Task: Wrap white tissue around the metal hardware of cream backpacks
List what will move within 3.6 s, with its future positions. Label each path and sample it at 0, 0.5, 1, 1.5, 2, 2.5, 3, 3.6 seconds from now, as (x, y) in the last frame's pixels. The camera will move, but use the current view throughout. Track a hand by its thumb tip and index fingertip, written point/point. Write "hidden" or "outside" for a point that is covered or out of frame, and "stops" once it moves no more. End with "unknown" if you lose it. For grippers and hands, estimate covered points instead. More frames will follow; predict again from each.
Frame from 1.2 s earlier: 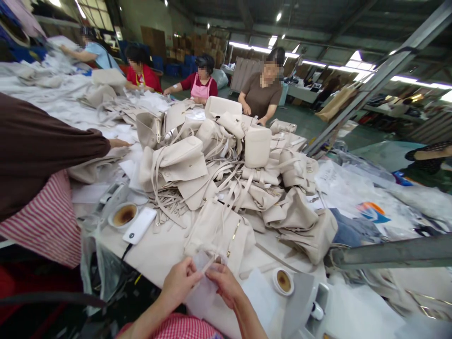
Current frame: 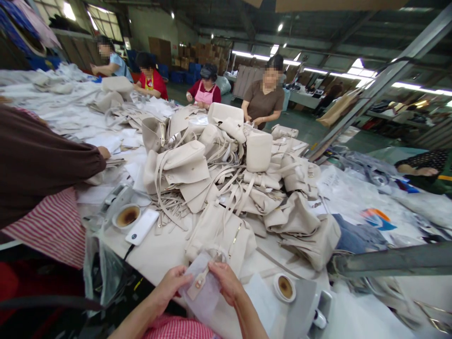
white tissue sheet: (201, 288) (203, 288) (202, 288) (206, 283) (234, 282) (225, 285) (212, 284) (205, 281)
cream backpack strap with metal buckle: (200, 281) (200, 275) (203, 272) (211, 262) (222, 260) (219, 261) (215, 264) (211, 265)
left hand: (196, 279)/(190, 280) (192, 287)/(189, 284) (187, 290)/(194, 289) (209, 272)/(208, 271) (225, 273)/(226, 268) (227, 265)/(223, 267) (220, 269)/(214, 267) (211, 265)/(206, 266)
right hand: (208, 262)/(205, 273) (210, 260)/(208, 261) (207, 262)/(209, 258) (211, 265)/(211, 259) (247, 299)/(228, 286) (226, 306)/(223, 288) (217, 311)/(215, 286) (213, 266)/(214, 271)

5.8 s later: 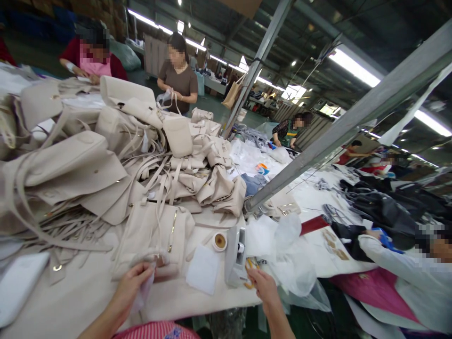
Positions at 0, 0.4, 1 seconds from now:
white tissue sheet: (144, 285) (143, 275) (136, 287)
cream backpack strap with metal buckle: (154, 265) (148, 269) (138, 280)
left hand: (156, 267)/(152, 271) (150, 272)/(146, 280) (132, 287)/(134, 298)
right hand: (247, 268)/(250, 280) (196, 301)/(201, 316) (142, 285)/(142, 298)

